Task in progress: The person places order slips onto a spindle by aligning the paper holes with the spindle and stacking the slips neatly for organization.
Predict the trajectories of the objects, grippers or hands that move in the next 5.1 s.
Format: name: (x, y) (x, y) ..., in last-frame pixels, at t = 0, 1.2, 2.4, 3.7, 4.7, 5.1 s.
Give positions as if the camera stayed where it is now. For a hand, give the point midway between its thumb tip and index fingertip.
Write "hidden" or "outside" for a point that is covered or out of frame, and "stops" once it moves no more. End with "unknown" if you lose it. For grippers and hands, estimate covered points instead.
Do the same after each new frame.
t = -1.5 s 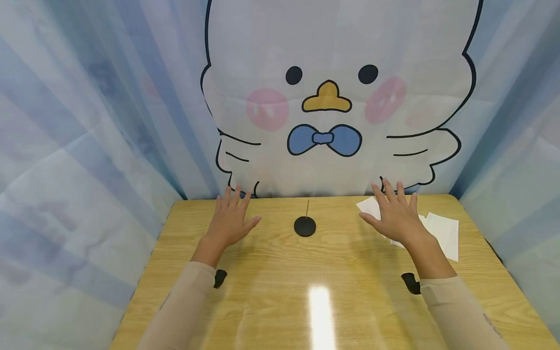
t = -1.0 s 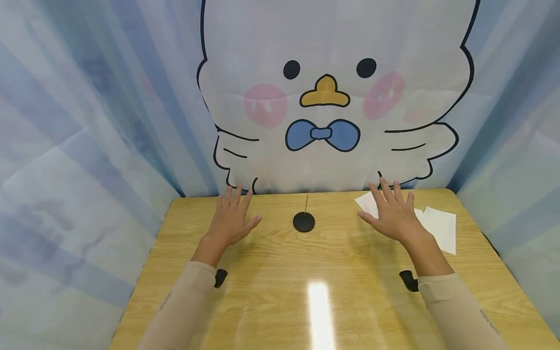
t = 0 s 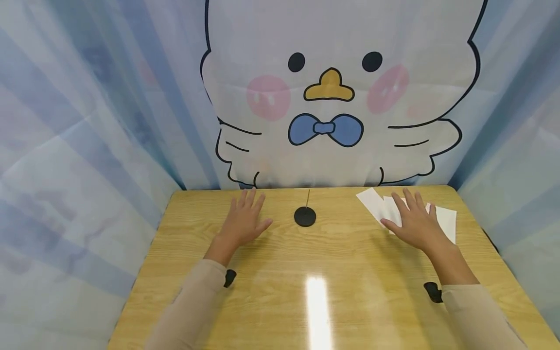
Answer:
right hand: (387, 205) (425, 216) (451, 227) (452, 235) (452, 235) (459, 230)

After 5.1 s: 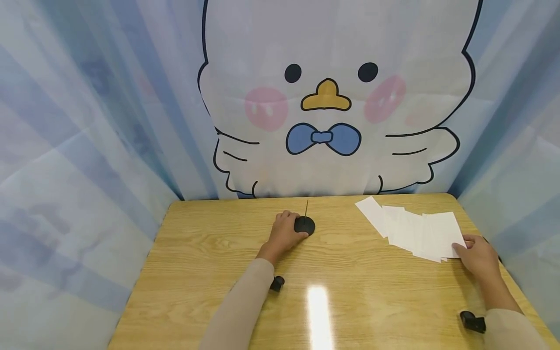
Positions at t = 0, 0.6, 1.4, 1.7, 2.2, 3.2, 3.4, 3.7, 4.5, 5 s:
white paper order slip: (447, 235) (450, 226) (431, 217) (422, 213) (403, 208) (357, 199) (352, 198) (346, 196) (337, 194) (333, 195)
left hand: (306, 223) (306, 223) (305, 219) (301, 212) (301, 200) (321, 187) (323, 184) (323, 183) (314, 183) (311, 186)
right hand: (460, 238) (468, 233) (446, 222) (437, 217) (417, 211) (373, 201) (367, 199) (361, 196) (351, 194) (347, 195)

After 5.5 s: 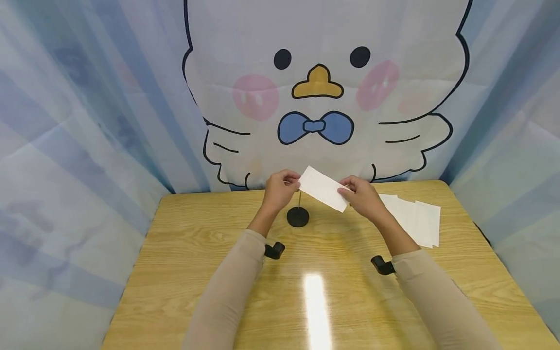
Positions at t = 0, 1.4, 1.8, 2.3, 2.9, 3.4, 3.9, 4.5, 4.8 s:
white paper order slip: (325, 189) (323, 191) (324, 191) (324, 193) (324, 195) (324, 198) (322, 202) (320, 209) (319, 213)
left hand: (302, 181) (301, 183) (302, 183) (302, 185) (301, 185) (302, 186) (302, 189) (302, 193) (302, 194)
right hand: (339, 187) (338, 191) (338, 191) (338, 195) (337, 196) (336, 199) (335, 204) (334, 216) (332, 218)

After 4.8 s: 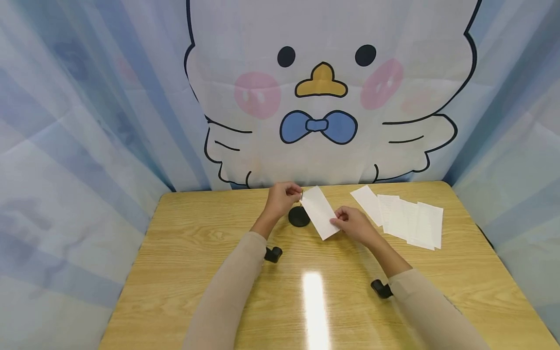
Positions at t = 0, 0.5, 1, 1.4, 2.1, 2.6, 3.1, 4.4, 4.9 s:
white paper order slip: (320, 213) (319, 217) (319, 221) (319, 224) stops
left hand: (304, 194) (303, 199) (303, 203) (304, 205) (303, 205) (301, 206) (303, 210) stops
right hand: (334, 219) (333, 224) (333, 229) (334, 231) (335, 234) (348, 230) (370, 225) (434, 225) (436, 231)

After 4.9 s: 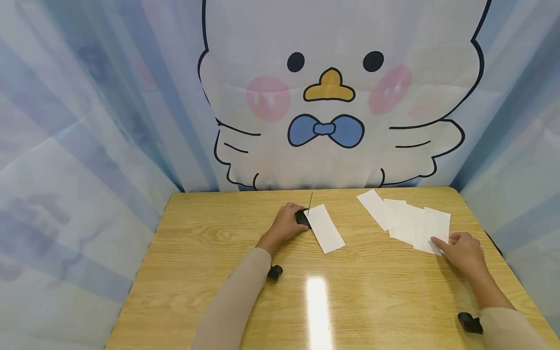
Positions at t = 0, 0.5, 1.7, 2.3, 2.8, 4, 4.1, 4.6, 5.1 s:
white paper order slip: (437, 230) (433, 232) (434, 233) (437, 229) (438, 226) (427, 211) (425, 208) (414, 196) (398, 182)
left hand: (309, 216) (309, 217) (309, 216) (309, 216) (308, 216) (309, 213) (309, 211) (309, 196) (314, 175)
right hand: (443, 236) (443, 236) (447, 241) (446, 241) (451, 237) (438, 224) (434, 221) (423, 209) (408, 195)

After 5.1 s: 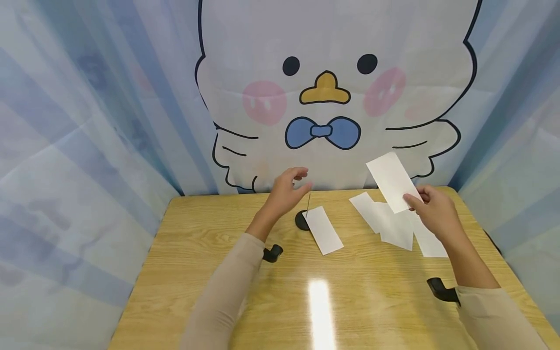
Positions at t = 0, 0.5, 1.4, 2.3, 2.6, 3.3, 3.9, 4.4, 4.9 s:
white paper order slip: (394, 182) (365, 177) (337, 189) (334, 192) (334, 194) stops
left hand: (312, 177) (319, 166) (313, 173) (311, 181) (312, 184) stops
right hand: (405, 195) (379, 188) (352, 197) (351, 198) stops

